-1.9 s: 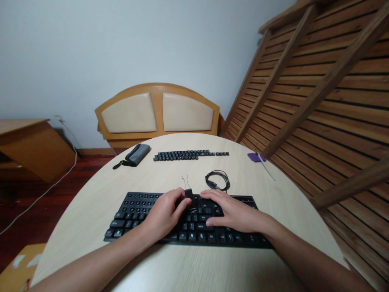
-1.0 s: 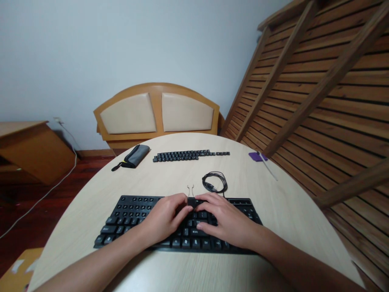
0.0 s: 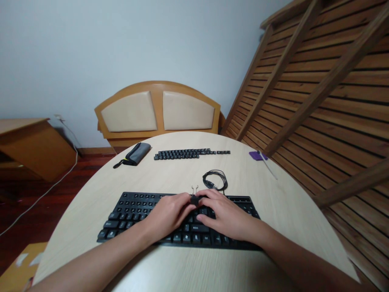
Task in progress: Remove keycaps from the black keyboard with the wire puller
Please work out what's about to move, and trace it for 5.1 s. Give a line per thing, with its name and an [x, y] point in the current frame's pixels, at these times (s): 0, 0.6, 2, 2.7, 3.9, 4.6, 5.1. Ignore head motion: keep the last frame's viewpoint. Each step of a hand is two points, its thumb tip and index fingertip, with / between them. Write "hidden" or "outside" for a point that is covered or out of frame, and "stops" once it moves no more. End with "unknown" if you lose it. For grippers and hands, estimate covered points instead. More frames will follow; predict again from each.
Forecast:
wire keycap puller: [194, 200] [190, 195] [187, 190] [188, 190] [188, 191] [190, 194] [191, 198]
black keycap: hidden hidden [201, 193] [202, 155] stops
left hand: [194, 206]/[192, 209] [193, 199]/[189, 205] [190, 195]/[188, 201] [190, 196]/[189, 202] [190, 196]/[189, 202] [191, 200]/[187, 205] [192, 204]/[187, 210]
right hand: [199, 217]/[195, 211] [194, 213]/[193, 210] [202, 195]/[199, 190] [204, 158]/[202, 155] [204, 158]/[202, 151] [210, 245]/[197, 202] [199, 238]/[194, 209]

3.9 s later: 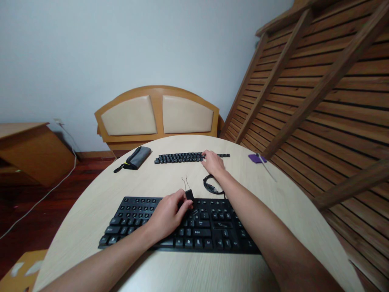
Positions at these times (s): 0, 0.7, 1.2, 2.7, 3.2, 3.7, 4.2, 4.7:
wire keycap puller: [189, 195] [191, 198] [193, 202] [190, 203] [189, 203] [184, 197] [180, 194] [184, 198]
black keycap: hidden hidden hidden hidden hidden [202, 199] [197, 197] [208, 175]
left hand: [192, 200]/[190, 206] [192, 204]/[188, 209] [193, 208]/[189, 214] [197, 210]/[197, 209] [195, 209]/[195, 206] [191, 198]/[191, 196] [187, 196]/[188, 193] [191, 199]/[192, 197]
right hand: [204, 161]/[202, 155] [212, 249]/[198, 206] [201, 243]/[196, 213] [201, 223]/[197, 215] [200, 218]/[198, 216] [204, 200]/[203, 198] [200, 197]/[199, 197] [210, 176]/[208, 175]

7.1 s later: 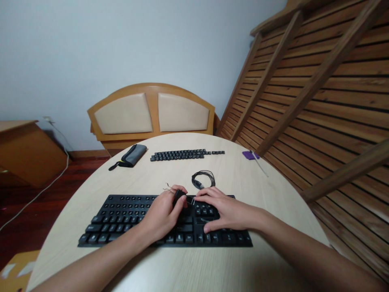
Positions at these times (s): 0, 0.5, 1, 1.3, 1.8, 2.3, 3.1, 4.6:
black keycap: hidden hidden hidden hidden [194, 208] [211, 164] [206, 156] [204, 156]
left hand: [184, 196]/[186, 203] [186, 201]/[189, 202] [188, 202]/[191, 203] [186, 201]/[189, 202] [183, 192]/[185, 194] [185, 193]/[188, 196] stops
right hand: [206, 233]/[193, 200] [196, 219]/[192, 209] [193, 218]/[189, 212] [194, 217]/[189, 212] [194, 214]/[192, 208] [213, 166]/[212, 164] [207, 158]/[206, 155] [208, 221]/[199, 195]

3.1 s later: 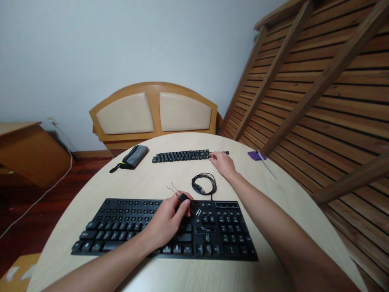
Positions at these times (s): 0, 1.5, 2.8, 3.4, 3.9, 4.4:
wire keycap puller: [182, 199] [183, 200] [189, 203] [187, 205] [182, 198] [182, 198]
black keycap: hidden hidden hidden hidden [202, 212] [218, 167]
left hand: [190, 199]/[193, 202] [190, 202]/[193, 202] [196, 210]/[197, 206] [194, 211]/[196, 210] [189, 200]/[190, 200] [188, 199]/[190, 199]
right hand: [211, 159]/[209, 156] [215, 229]/[204, 200] [201, 228]/[198, 222] [201, 226]/[198, 222] [205, 213]/[201, 208] [219, 168]/[218, 166]

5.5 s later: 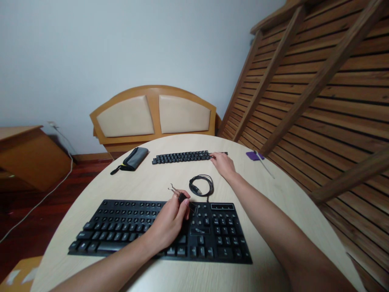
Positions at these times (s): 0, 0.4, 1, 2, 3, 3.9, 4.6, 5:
wire keycap puller: [182, 198] [181, 198] [181, 198] [186, 203] [190, 205] [183, 199] stops
black keycap: hidden hidden hidden hidden hidden [208, 196] [215, 158] [214, 157]
left hand: [188, 198]/[190, 199] [188, 199]/[190, 199] [188, 198]/[190, 198] [192, 205]/[193, 205] [198, 213]/[197, 211] [190, 200]/[191, 201] stops
right hand: [212, 159]/[210, 156] [211, 159]/[210, 156] [211, 159]/[209, 156] [213, 235]/[203, 209] [203, 227]/[200, 221] [209, 198]/[207, 194] [216, 160]/[215, 157] [214, 159]/[213, 156]

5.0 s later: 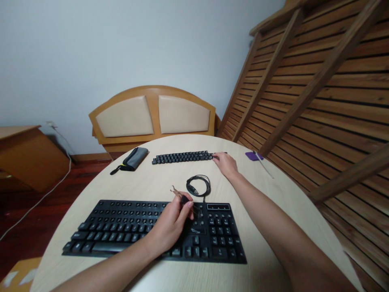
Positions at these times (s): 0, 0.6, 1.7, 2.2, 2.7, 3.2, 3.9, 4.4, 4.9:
wire keycap puller: [184, 200] [184, 200] [188, 204] [188, 208] [187, 207] [185, 205] [187, 206] [186, 206] [178, 195]
left hand: [191, 201]/[193, 202] [191, 200]/[193, 202] [193, 208]/[193, 209] [195, 212]/[196, 212] [193, 210]/[196, 210] [192, 206]/[195, 209] [194, 207]/[198, 211] [193, 205]/[197, 217] [186, 194]/[191, 199]
right hand: [214, 159]/[212, 156] [214, 169]/[214, 166] [208, 239]/[198, 214] [205, 229]/[201, 220] [204, 224]/[201, 222] [203, 225]/[201, 222] [200, 227]/[198, 219] [200, 225]/[197, 222] [210, 201]/[206, 198]

